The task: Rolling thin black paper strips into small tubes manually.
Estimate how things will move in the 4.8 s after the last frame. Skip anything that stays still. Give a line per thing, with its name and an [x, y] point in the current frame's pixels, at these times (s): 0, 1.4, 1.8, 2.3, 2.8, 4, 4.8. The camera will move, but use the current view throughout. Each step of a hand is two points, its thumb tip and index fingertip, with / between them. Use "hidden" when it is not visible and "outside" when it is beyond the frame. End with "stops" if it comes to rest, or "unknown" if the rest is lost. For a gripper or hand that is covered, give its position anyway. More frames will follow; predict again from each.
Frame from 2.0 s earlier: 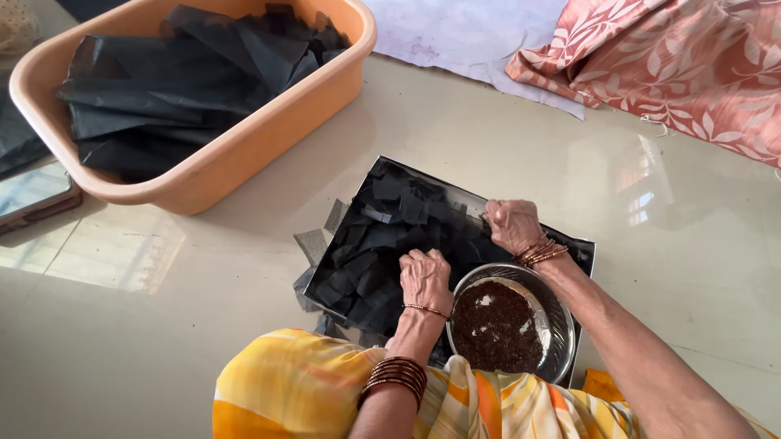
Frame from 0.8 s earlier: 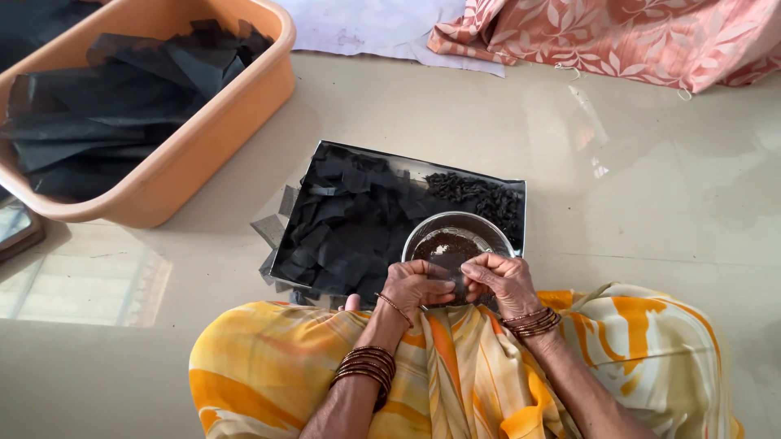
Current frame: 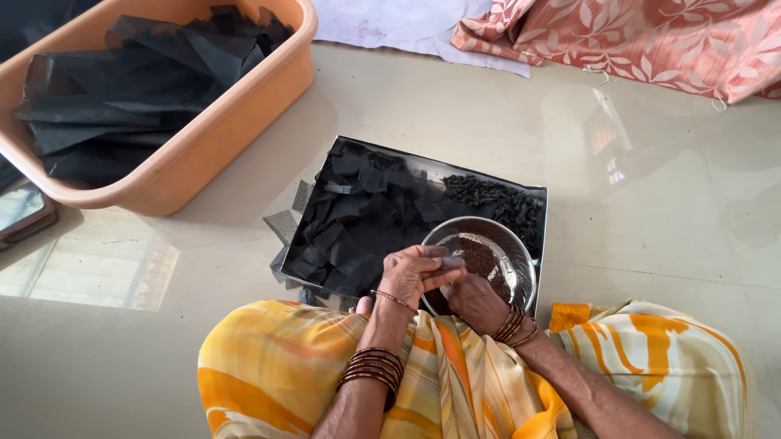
small thin black paper piece: [450, 263] [450, 267] [458, 270] [458, 269] [458, 275] [460, 282] [463, 285]
left hand: [436, 256]/[443, 251] [449, 283]/[454, 278] [447, 280]/[455, 274] [449, 279]/[454, 275] [441, 280]/[452, 280] [451, 275]/[448, 282] [448, 278]/[454, 272]
right hand: [453, 299]/[451, 290] [462, 287]/[448, 273] [486, 265]/[484, 260] [473, 275]/[470, 282] [472, 277]/[472, 287] [471, 282]/[468, 288] [483, 281]/[475, 277]

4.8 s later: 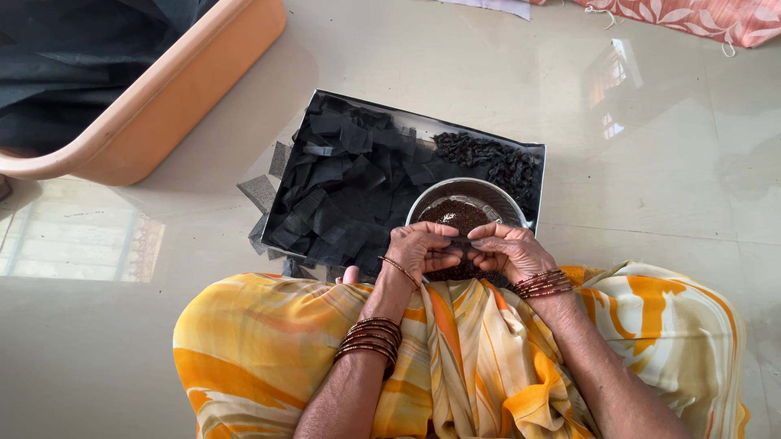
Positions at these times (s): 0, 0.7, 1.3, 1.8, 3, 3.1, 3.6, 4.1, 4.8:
left hand: [445, 238]/[452, 232] [439, 242]/[447, 232] [451, 251]/[452, 240] [454, 251]/[452, 247] [449, 250]/[447, 246] [449, 250]/[447, 246] [446, 245]/[449, 243] [448, 243]/[450, 237] [455, 240]/[459, 238]
right hand: [483, 240]/[474, 236] [469, 247]/[462, 235] [462, 250]/[459, 241] [464, 250]/[459, 240] [459, 264]/[458, 250] [463, 263]/[460, 253] [463, 261]/[457, 252] [460, 261]/[461, 254] [470, 245]/[464, 239]

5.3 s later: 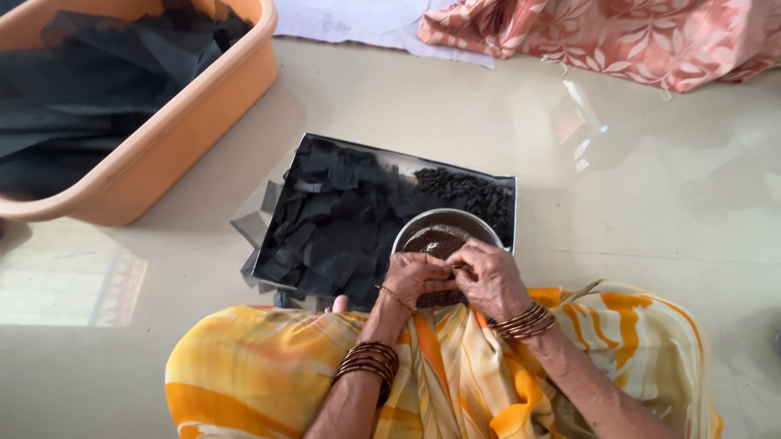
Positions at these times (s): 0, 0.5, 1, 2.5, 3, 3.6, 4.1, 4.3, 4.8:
small thin black paper piece: [453, 271] [456, 274] [460, 277] [467, 286] [469, 286] [468, 282] [474, 287] [477, 286] [481, 290]
left hand: [446, 267]/[447, 267] [449, 265]/[450, 261] [451, 272]/[454, 270] [460, 285]/[459, 281] [463, 286]/[464, 283] [460, 278]/[459, 274] [469, 289]/[467, 279] [475, 286]/[475, 277] [474, 284]/[475, 275]
right hand: [461, 268]/[452, 261] [464, 269]/[459, 263] [466, 277]/[463, 274] [473, 288]/[470, 283] [478, 289]/[480, 292] [470, 293]/[465, 277] [487, 306]/[487, 309] [483, 288]/[479, 300] [487, 285]/[489, 300]

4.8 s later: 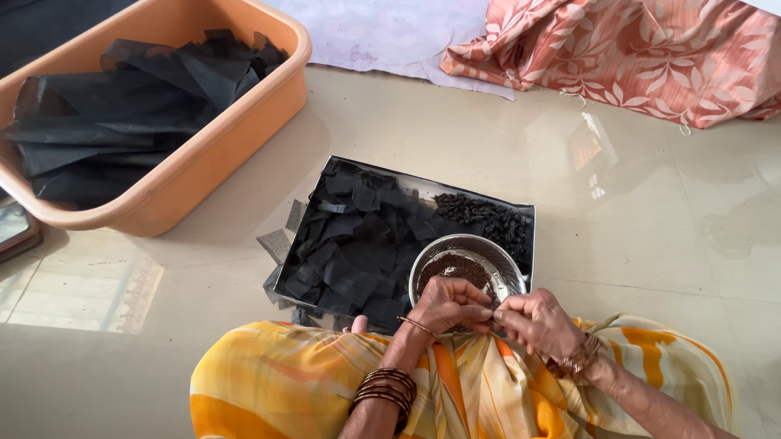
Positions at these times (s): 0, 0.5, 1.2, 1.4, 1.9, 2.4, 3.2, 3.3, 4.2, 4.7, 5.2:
small thin black paper piece: [493, 318] [491, 318] [494, 319] [493, 322] [495, 324] [492, 296] [486, 293] [486, 297] [491, 299] [489, 292] [485, 291]
left hand: [486, 312]/[487, 302] [484, 314]/[487, 307] [486, 316]/[490, 309] [486, 318]/[487, 310] [486, 323]/[491, 312] [482, 297]/[478, 289] [486, 305]/[484, 284] [486, 304]/[483, 287] [488, 302]/[482, 293] [481, 290]/[480, 285] [479, 283]/[480, 287]
right hand: [499, 314]/[500, 329] [513, 346]/[499, 319] [503, 314]/[506, 325] [500, 319]/[507, 325] [512, 334]/[505, 318] [502, 299]/[505, 296] [487, 298]/[496, 294] [487, 294]/[496, 290] [494, 291]/[500, 290] [495, 295]/[491, 291] [489, 290]/[492, 286]

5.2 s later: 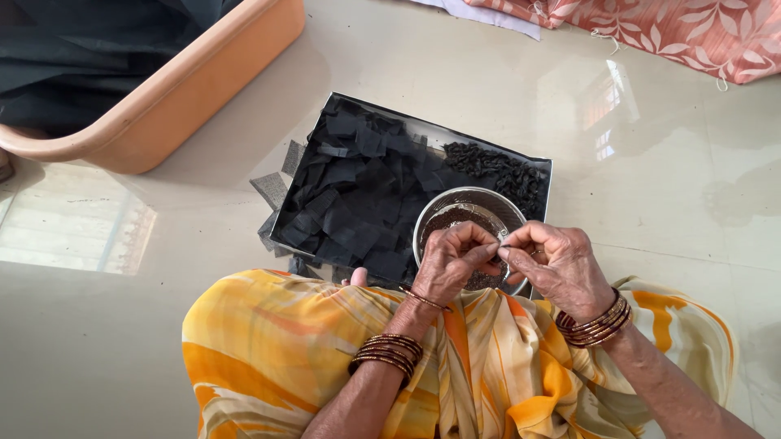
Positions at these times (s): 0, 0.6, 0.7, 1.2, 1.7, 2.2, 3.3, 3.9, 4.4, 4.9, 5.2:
small thin black paper piece: [498, 254] [498, 250] [492, 250] [497, 248] [499, 251] [496, 249] [508, 257] [507, 269] [508, 273] [511, 273] [512, 264]
left hand: [493, 245]/[492, 248] [491, 244]/[491, 249] [485, 236]/[490, 247] [485, 245]/[486, 241] [487, 248]/[488, 244] [484, 244]/[486, 242] [494, 254]/[491, 251] [493, 261]/[496, 257] [498, 265]/[500, 260] [500, 265]/[500, 258] [498, 259]/[500, 251]
right hand: [503, 253]/[506, 248] [499, 254]/[498, 250] [496, 252]/[501, 252] [506, 249]/[499, 244] [514, 254]/[518, 258] [503, 254]/[500, 243] [512, 263]/[506, 247] [518, 265]/[521, 261] [516, 288]/[496, 251] [518, 273]/[521, 261] [528, 259]/[517, 242]

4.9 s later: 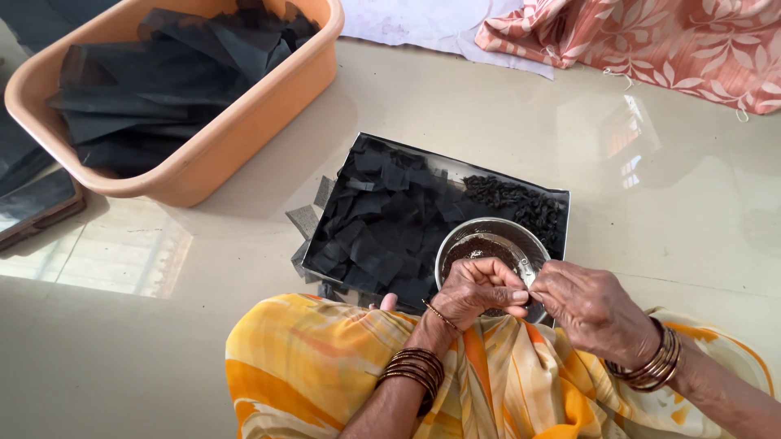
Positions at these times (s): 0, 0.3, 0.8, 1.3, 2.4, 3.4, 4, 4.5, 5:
small thin black paper piece: [527, 299] [528, 290] [531, 282] [512, 272] [505, 277] [509, 283] [517, 285] [523, 293] [525, 297]
left hand: [517, 292]/[516, 285] [515, 285]/[516, 278] [515, 280]/[518, 273] [501, 269]/[502, 265] [501, 270]/[500, 271] [503, 280]/[502, 278] [508, 280]/[504, 277] [514, 288]/[513, 284] [514, 291]/[514, 286]
right hand: [535, 300]/[536, 287] [544, 285]/[532, 269] [544, 270]/[537, 263] [509, 284]/[509, 265] [509, 278]/[507, 272] [512, 283]/[508, 279] [517, 276]/[518, 275] [529, 287]/[527, 281] [536, 287]/[533, 283]

